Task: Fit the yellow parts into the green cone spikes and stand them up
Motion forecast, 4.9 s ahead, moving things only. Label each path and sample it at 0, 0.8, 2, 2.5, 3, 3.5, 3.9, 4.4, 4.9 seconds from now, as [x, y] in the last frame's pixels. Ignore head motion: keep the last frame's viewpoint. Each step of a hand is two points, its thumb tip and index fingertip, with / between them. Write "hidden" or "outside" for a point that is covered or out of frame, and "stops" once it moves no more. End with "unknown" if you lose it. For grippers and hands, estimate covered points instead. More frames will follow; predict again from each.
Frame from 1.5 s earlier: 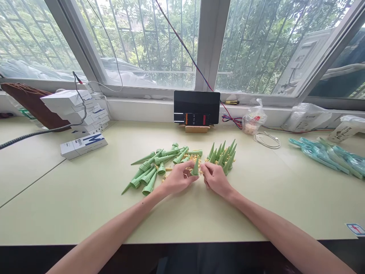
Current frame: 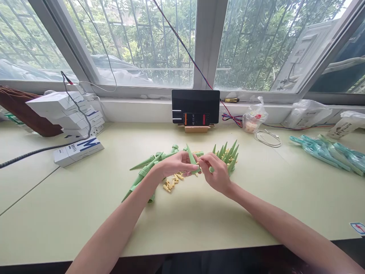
green cone spike: [192, 159] [195, 166] [197, 169] [198, 171] [198, 169] stops
small yellow valve part: [198, 161] [201, 170] [203, 175] [203, 177] [203, 174] [201, 173] [203, 175] stops
left hand: [200, 169]/[199, 168] [199, 170]/[198, 170] [199, 181]/[197, 172] [198, 179]/[200, 173] [199, 179]/[199, 170] [201, 174]/[196, 167] [202, 175]/[198, 169] [200, 179]/[198, 169] [198, 179]/[197, 170]
right hand: [202, 162]/[200, 165] [207, 174]/[200, 170] [205, 175]/[202, 176] [205, 174]/[208, 183] [204, 173]/[206, 181] [203, 177]/[201, 176] [206, 177]/[204, 177] stops

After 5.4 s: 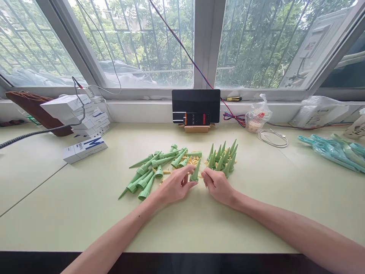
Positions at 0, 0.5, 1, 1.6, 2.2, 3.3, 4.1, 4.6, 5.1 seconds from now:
green cone spike: [196, 172] [196, 173] [194, 167] [195, 168] [195, 175] [194, 166] [197, 174] [199, 164] [195, 165]
left hand: [196, 182]/[196, 175] [195, 180]/[197, 173] [197, 175]/[196, 171] [197, 179]/[195, 173] [196, 179]/[199, 175] [198, 176]/[198, 171] [198, 180]/[202, 172] [196, 173]/[198, 167] [197, 174]/[198, 168]
right hand: [204, 173]/[208, 183] [204, 171]/[208, 181] [200, 178]/[197, 173] [202, 177]/[201, 182] [203, 175]/[205, 184] [203, 177]/[202, 178] [206, 173]/[211, 183] [203, 172]/[202, 173] [204, 174]/[200, 173]

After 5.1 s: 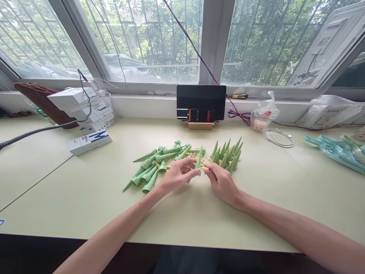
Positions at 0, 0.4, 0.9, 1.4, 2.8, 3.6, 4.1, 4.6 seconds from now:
green cone spike: [198, 161] [198, 163] [196, 173] [199, 166] [201, 165] [202, 172] [198, 160] [199, 163]
left hand: [201, 170]/[201, 164] [200, 174]/[199, 167] [202, 176]/[204, 175] [201, 171]/[201, 170] [201, 175]/[200, 168] [202, 177]/[204, 170] [201, 169]/[200, 165] [201, 172]/[200, 168]
right hand: [207, 171]/[203, 170] [206, 172]/[208, 179] [206, 174]/[211, 183] [208, 170]/[209, 178] [208, 172]/[210, 179] [210, 169]/[216, 180] [206, 171]/[203, 166] [207, 172]/[206, 177]

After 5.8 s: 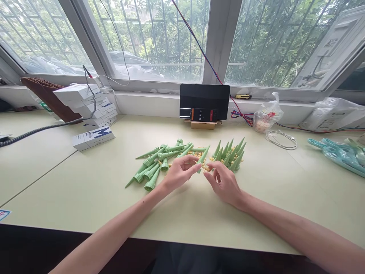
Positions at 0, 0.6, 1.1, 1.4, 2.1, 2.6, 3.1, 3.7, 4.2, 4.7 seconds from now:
green cone spike: [202, 158] [201, 160] [203, 163] [204, 166] [205, 167] [201, 161] [203, 163] [204, 168] [204, 167] [200, 158]
left hand: [202, 165]/[201, 163] [205, 171]/[204, 167] [206, 174]/[204, 170] [207, 178]/[204, 171] [206, 177]/[205, 169] [203, 168]/[204, 166] [204, 175]/[203, 164] [204, 174]/[207, 167] [205, 176]/[205, 168] [205, 169]/[205, 165]
right hand: [206, 174]/[206, 169] [209, 172]/[207, 169] [211, 173]/[210, 175] [212, 172]/[214, 180] [214, 167]/[214, 174] [209, 170]/[206, 167] [211, 170]/[213, 179] [212, 170]/[213, 180] [213, 168]/[214, 179] [210, 168]/[208, 165]

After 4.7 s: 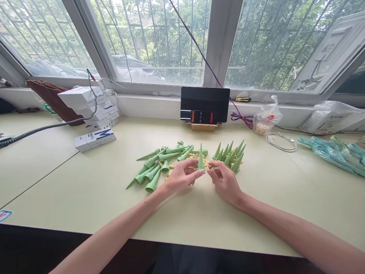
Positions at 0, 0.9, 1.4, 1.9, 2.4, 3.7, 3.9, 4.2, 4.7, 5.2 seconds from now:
green cone spike: [201, 160] [205, 169] [205, 170] [202, 162] [203, 166] [203, 164] [204, 165] [206, 168] [206, 169] [202, 163]
left hand: [206, 171]/[206, 167] [205, 177]/[209, 169] [205, 177]/[208, 169] [205, 171]/[203, 170] [205, 175]/[204, 169] [205, 172]/[204, 172] [207, 176]/[206, 174] [206, 178]/[205, 173] [207, 177]/[207, 170] [204, 171]/[202, 174]
right hand: [210, 170]/[208, 167] [213, 170]/[217, 180] [212, 168]/[213, 175] [209, 171]/[206, 170] [211, 170]/[212, 180] [211, 174]/[210, 173] [212, 174]/[212, 178] [213, 172]/[219, 183] [214, 169]/[214, 178] [211, 172]/[207, 174]

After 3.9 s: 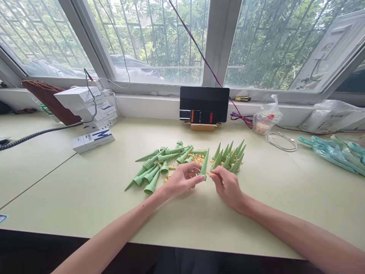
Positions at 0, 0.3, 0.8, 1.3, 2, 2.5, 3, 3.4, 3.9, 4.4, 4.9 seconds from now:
green cone spike: [204, 166] [206, 169] [206, 169] [202, 163] [204, 170] [203, 162] [203, 163] [204, 165] [206, 170] [206, 173] [201, 162]
left hand: [206, 177]/[206, 174] [206, 179]/[205, 174] [207, 177]/[207, 171] [204, 172]/[202, 175] [204, 177]/[204, 172] [204, 173]/[202, 168] [205, 170]/[202, 173] [206, 175]/[204, 174] [206, 179]/[205, 173] [205, 180]/[206, 174] [204, 170]/[202, 170]
right hand: [212, 175]/[212, 179] [213, 173]/[219, 184] [214, 169]/[214, 179] [211, 172]/[207, 175] [212, 171]/[214, 181] [210, 172]/[208, 170] [210, 174]/[208, 175] [212, 174]/[211, 180] [213, 172]/[219, 183] [213, 170]/[216, 181] [208, 173]/[206, 169]

